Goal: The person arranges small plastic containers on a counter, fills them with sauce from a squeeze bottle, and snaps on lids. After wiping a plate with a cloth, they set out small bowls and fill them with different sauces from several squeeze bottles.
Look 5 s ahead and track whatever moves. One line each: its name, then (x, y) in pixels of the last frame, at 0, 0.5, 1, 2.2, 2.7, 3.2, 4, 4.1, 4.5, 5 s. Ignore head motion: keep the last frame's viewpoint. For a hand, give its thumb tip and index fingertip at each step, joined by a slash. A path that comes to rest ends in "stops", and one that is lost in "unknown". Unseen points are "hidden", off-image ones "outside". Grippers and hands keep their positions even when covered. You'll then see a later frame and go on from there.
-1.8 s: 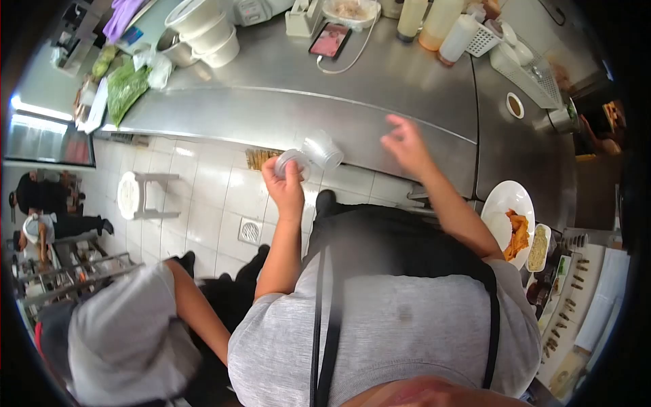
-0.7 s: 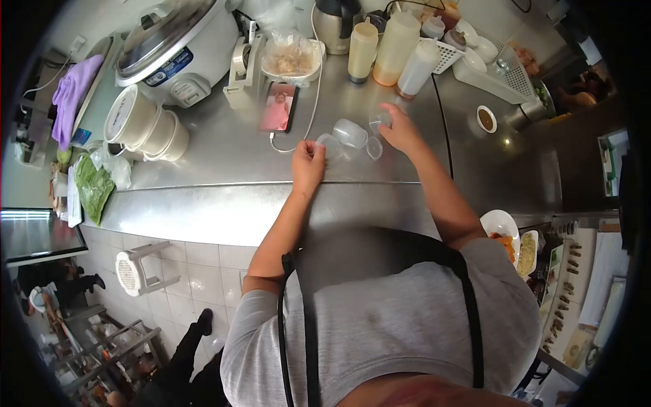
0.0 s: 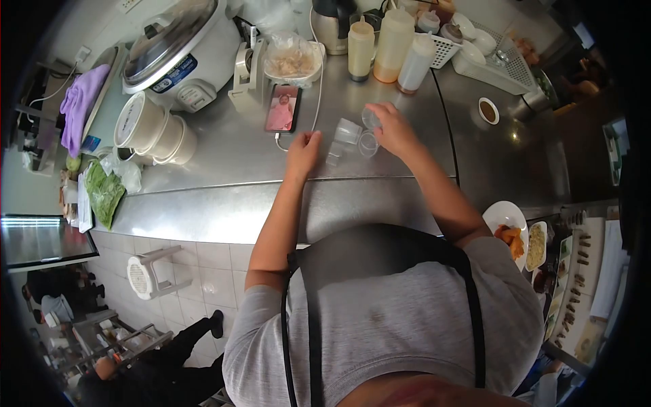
clear plastic sauce cup with lid: (335, 154) (345, 136) (339, 129) (331, 128) (334, 133) (321, 142) stops
small clear plastic cup: (372, 117) (356, 113) stops
small clear plastic cup: (348, 131) (354, 130) (347, 128) (350, 126) (373, 131) stops
large squeeze bottle of brown sauce: hidden hidden hidden hidden hidden hidden hidden outside outside (463, 88)
left hand: (317, 132)/(316, 137) (349, 132)/(345, 139) (334, 129)/(338, 134) (323, 129)/(327, 132) (324, 128)/(330, 134) (319, 152)/(318, 147) (302, 162)/(279, 152) (303, 161)/(280, 152) (304, 161)/(284, 151) (303, 145)/(286, 133)
right hand: (376, 128)/(369, 105) (361, 144)/(359, 118) (348, 137)/(348, 111) (347, 134)/(348, 109) (340, 139)/(340, 115) (382, 103)/(387, 84) outside outside outside (483, 52)/(493, 34)

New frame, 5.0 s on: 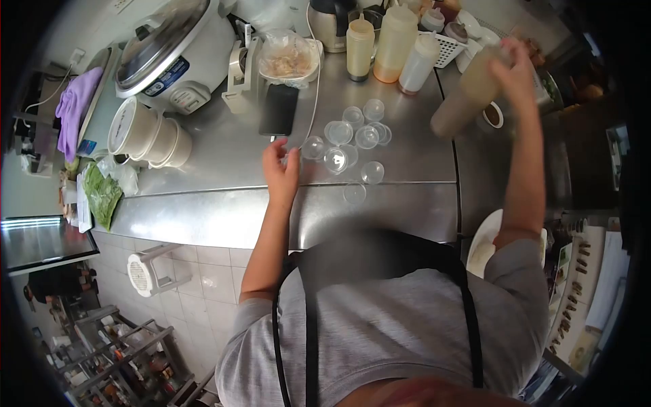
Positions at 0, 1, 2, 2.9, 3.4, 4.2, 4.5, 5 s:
clear plastic sauce cup with lid: (313, 149) (320, 168) (326, 173) (369, 189) (373, 182) (350, 185) (339, 193) hidden
large squeeze bottle of brown sauce: (468, 94) (394, 147) (406, 151) (432, 125) stops
left hand: (298, 152)/(281, 139) (322, 183)/(313, 156) (331, 187)/(319, 161) (362, 207)/(362, 174) (311, 164)/(336, 165) (352, 184)/(353, 175) (316, 160)/(338, 174) (286, 171)/(302, 190)
right hand: (490, 57)/(502, 37) (391, 158)/(363, 134) (404, 157)/(378, 140) (379, 210)/(395, 168) (366, 201)/(378, 168) (348, 203)/(350, 173) (341, 210)/(343, 178) (298, 197)/(310, 196)

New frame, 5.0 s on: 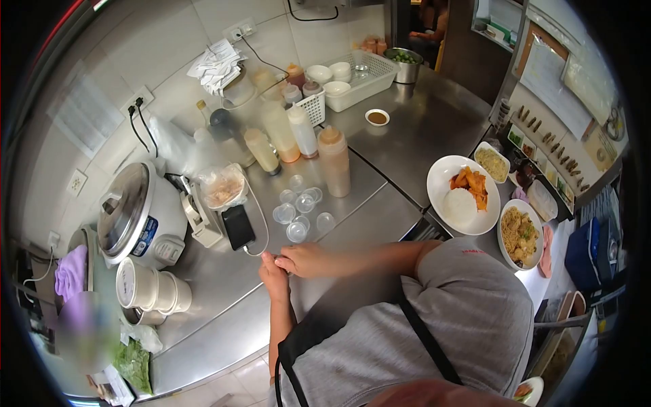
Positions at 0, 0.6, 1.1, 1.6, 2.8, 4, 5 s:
clear plastic sauce cup with lid: hidden hidden (249, 282) hidden hidden (245, 264) (245, 264)
white paper order ticket: hidden hidden outside hidden outside (143, 286) (217, 75)
left hand: (261, 252)/(282, 261) (243, 270)/(259, 279) (232, 271)/(231, 279) (243, 264)/(238, 267) (238, 235)/(224, 242) (156, 286)/(169, 271) (200, 354)/(200, 352)
right hand: (279, 262)/(289, 260) (252, 276)/(264, 282) (353, 105)/(331, 100) outside outside (194, 247)/(180, 247) (229, 51)/(235, 49)

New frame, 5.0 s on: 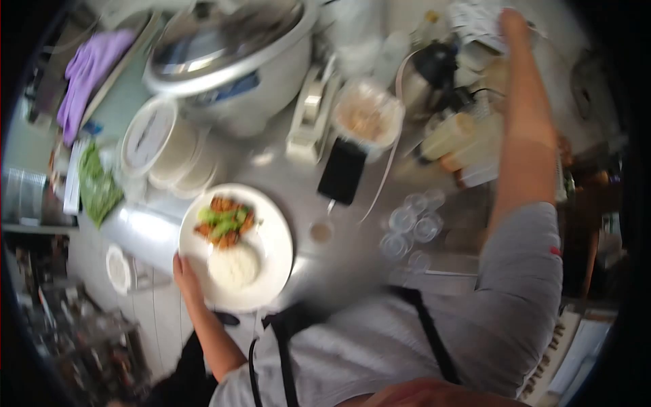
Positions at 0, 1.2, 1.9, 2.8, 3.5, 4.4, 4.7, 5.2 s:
white plate of rice, chicken and greens: (235, 247) (239, 249) (240, 248) (234, 264) (238, 262) (243, 258) (253, 253) (259, 251)
pink cloth: outside outside outside (283, 247) (268, 326) (323, 263) (281, 208) (278, 216)
left hand: (181, 257)/(182, 250) (224, 244)/(223, 236) (190, 263)/(190, 254) (184, 239)/(189, 227) (183, 240)/(187, 229) (199, 286)/(201, 280) (211, 205)/(211, 193) (222, 208)/(226, 206)
right hand: (503, 16)/(506, 20) outside outside (273, 263)/(271, 254) (261, 330)/(254, 332) (314, 273)/(310, 259) (282, 226)/(272, 219) (272, 236)/(265, 228)

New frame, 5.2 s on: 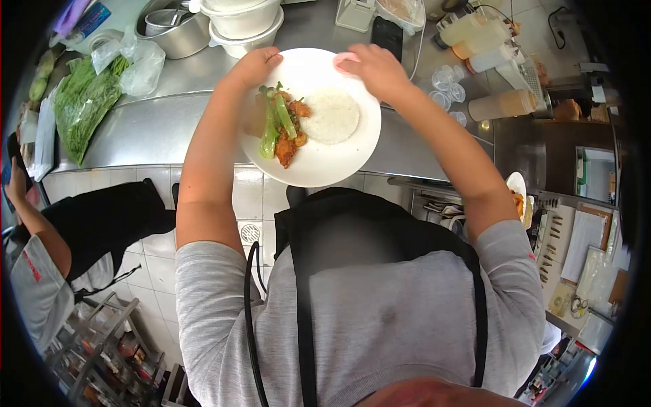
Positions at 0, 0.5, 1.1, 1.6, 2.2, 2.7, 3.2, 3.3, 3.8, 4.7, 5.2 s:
white plate of rice, chicken and greens: (309, 116) (315, 106) (313, 107) (310, 105) (307, 106) (296, 115) (294, 121) (295, 118) (304, 110) (312, 112) (343, 114)
pink cloth: (347, 63) (364, 154) (344, 131) (358, 120) (368, 116) (412, 137) (344, 73) (367, 103) (371, 144) (379, 147) hidden
left hand: (281, 59)/(278, 63) (264, 62)/(262, 63) (259, 66)/(258, 67) (252, 71)/(255, 75) (240, 85)/(244, 88) (230, 131)/(231, 136) (230, 96)/(234, 99) (228, 102)/(232, 105) (240, 123)/(245, 122) (283, 161)/(270, 140) (275, 176)/(276, 152)
right hand: (353, 72)/(343, 66) (374, 159)/(370, 156) (353, 145)/(345, 140) (365, 129)/(355, 125) (384, 128)/(368, 122) (415, 131)/(404, 131) (347, 78)/(339, 75) (370, 103)/(362, 98) (383, 152)/(370, 147) (396, 143)/(380, 128) (366, 77)/(331, 78)

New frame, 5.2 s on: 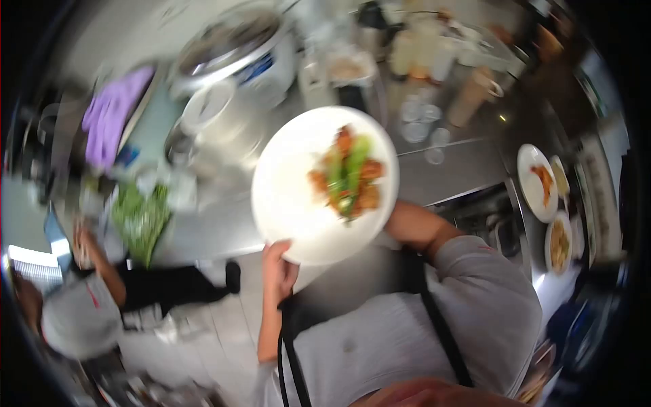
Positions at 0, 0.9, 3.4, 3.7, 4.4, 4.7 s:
white plate of rice, chicken and greens: (324, 185) (468, 79) (544, 108) stops
left hand: (286, 245)/(286, 229) (504, 80)/(486, 76) unknown
right hand: (328, 150)/(308, 162) (549, 123)/(533, 105) unknown

